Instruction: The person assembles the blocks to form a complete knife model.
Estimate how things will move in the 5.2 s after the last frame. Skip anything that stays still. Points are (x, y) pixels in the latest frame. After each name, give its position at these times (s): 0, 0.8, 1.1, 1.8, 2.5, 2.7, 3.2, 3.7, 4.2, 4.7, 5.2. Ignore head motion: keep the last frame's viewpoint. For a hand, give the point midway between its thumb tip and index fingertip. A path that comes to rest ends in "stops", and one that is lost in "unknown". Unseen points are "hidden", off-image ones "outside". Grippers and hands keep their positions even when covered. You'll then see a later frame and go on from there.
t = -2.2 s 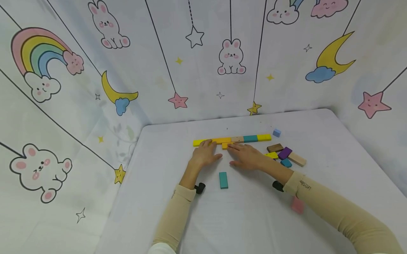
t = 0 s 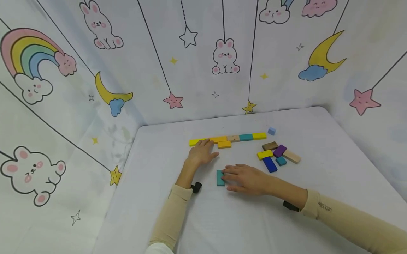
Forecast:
teal rectangular block: (221, 178) (230, 168) (236, 164) (241, 151) (240, 146) (240, 146) stops
right hand: (226, 184) (237, 176) (241, 173) (243, 161) (240, 156) (239, 155) (237, 153) (236, 152) (237, 151) (249, 152) (264, 154)

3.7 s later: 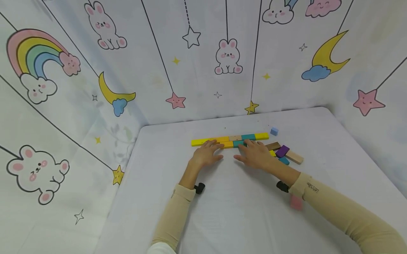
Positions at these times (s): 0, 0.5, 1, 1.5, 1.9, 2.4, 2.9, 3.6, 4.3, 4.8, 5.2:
brown rectangular block: (273, 146) (273, 146) (273, 146) (273, 146) (272, 147) (272, 147) (272, 147) (270, 147) (265, 146) (262, 146) (260, 145)
right hand: (238, 152) (239, 151) (251, 152) (267, 154) (272, 155) (274, 157) (274, 156) (269, 156) (265, 155) (262, 154) (260, 154)

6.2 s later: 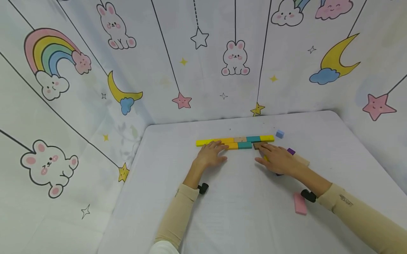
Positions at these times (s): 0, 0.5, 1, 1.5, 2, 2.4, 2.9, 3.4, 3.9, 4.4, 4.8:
small light blue cube: (280, 134) (280, 134) (280, 134) (280, 134) (280, 134) (279, 134) (278, 136) (281, 139) (281, 139) (281, 141) (281, 143)
right hand: (259, 154) (257, 153) (257, 153) (257, 151) (268, 142) (275, 139) (277, 142) (279, 147) (280, 146) (281, 148) (280, 150)

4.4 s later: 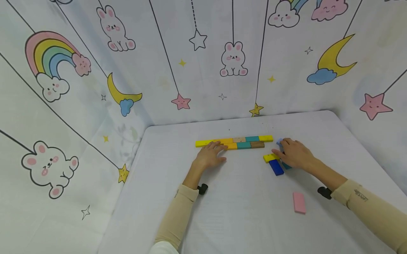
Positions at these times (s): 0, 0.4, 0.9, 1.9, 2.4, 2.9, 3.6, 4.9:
small light blue cube: (280, 141) (279, 143) (278, 144) (273, 145) (268, 145) stops
right hand: (279, 148) (279, 149) (277, 151) (272, 153) (269, 153) (266, 151) (264, 151) (265, 156)

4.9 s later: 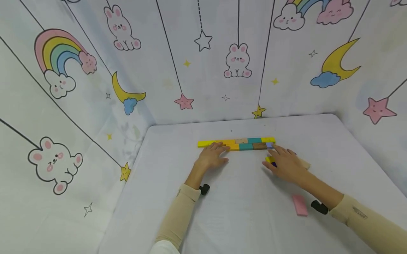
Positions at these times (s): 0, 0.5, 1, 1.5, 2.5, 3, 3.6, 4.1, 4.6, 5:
yellow rectangular block: (270, 159) (270, 160) (272, 159) (267, 160) (253, 160) (248, 159) (241, 157) (238, 155) (235, 154) (233, 153)
pink rectangular block: (300, 205) (300, 205) (300, 205) (300, 205) (296, 206) (291, 203) (286, 200) stops
right hand: (268, 157) (271, 166) (273, 166) (268, 168) (255, 169) (248, 168) (242, 167) (238, 165) (235, 164) (232, 163)

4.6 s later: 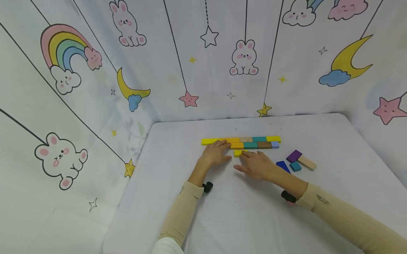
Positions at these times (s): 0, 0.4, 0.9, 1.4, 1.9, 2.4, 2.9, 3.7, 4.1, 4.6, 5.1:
right hand: (239, 162) (237, 162) (235, 160) (236, 160) (236, 159) (245, 157) (255, 160) (282, 158) (290, 160) (293, 164) (290, 164)

